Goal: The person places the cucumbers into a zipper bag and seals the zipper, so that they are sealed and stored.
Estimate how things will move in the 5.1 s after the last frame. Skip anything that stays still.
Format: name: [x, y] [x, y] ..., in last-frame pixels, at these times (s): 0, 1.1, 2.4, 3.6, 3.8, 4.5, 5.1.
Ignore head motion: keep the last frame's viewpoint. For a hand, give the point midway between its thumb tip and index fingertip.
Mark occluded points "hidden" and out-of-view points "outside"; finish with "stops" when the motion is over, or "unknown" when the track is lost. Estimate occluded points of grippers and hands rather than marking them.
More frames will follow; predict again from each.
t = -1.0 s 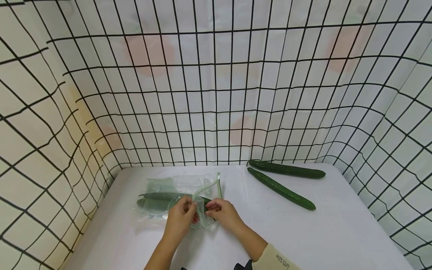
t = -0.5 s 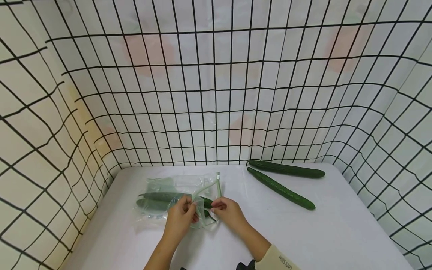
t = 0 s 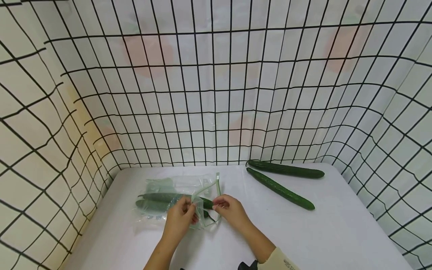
right hand: [216, 204] [240, 191] [286, 184] [298, 196] stops

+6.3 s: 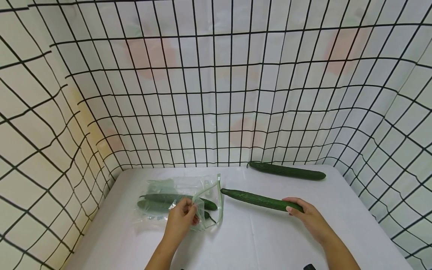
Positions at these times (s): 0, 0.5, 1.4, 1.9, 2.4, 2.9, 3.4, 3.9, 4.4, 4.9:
slender green cucumber: [261, 201] [252, 204] [240, 203] [233, 200] [226, 199] [219, 198] [217, 200] [217, 199] [214, 197] [205, 195]
right hand: [287, 202] [276, 204] [263, 202] [255, 200] [246, 199] [238, 199] [237, 201] [243, 201] [242, 196] [234, 195]

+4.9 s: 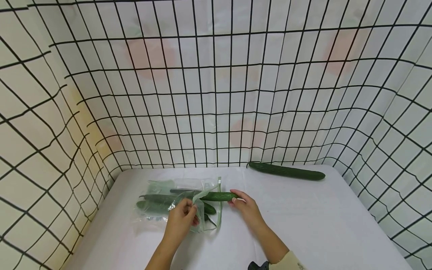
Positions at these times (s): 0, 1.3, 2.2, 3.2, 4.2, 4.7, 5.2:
slender green cucumber: [205, 196] [191, 194] [183, 192] stops
right hand: [234, 195] [223, 195] [219, 198] [227, 190] [252, 180] [264, 177] [272, 172]

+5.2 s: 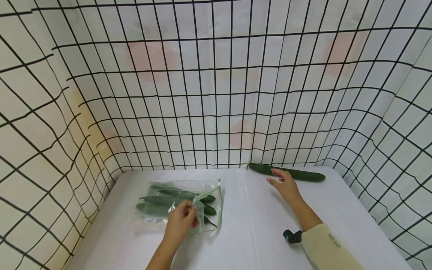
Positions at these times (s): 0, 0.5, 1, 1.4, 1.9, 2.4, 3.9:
right hand: [272, 173] [279, 169] [288, 168] [296, 170] [300, 176] [303, 181] [310, 187]

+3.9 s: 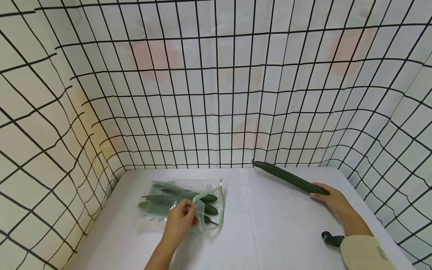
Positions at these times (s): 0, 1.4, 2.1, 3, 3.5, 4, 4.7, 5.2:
thick dark green cucumber: [292, 179] [288, 186] [277, 199] [261, 206] [253, 204] [243, 204] [230, 201] [220, 198]
right hand: [314, 188] [311, 195] [302, 203] [287, 208] [278, 207] [269, 206] [256, 204] [247, 201]

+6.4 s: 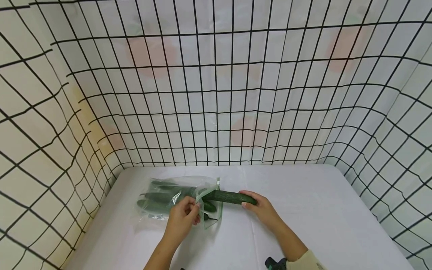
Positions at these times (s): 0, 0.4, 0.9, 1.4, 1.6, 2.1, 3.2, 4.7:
clear zipper bag: [178, 201] [178, 200] [178, 200] [178, 201] [178, 201] [178, 201] [175, 200] [196, 202]
thick dark green cucumber: [215, 195] [209, 194] [200, 193] [198, 193] [198, 193] [188, 191] [177, 191] hidden
left hand: [204, 205] [204, 205] [204, 205] [203, 204] [202, 205] [202, 204] [205, 207] [193, 165]
right hand: [243, 197] [237, 196] [228, 195] [234, 196] [233, 195] [225, 194] [215, 195] [221, 194]

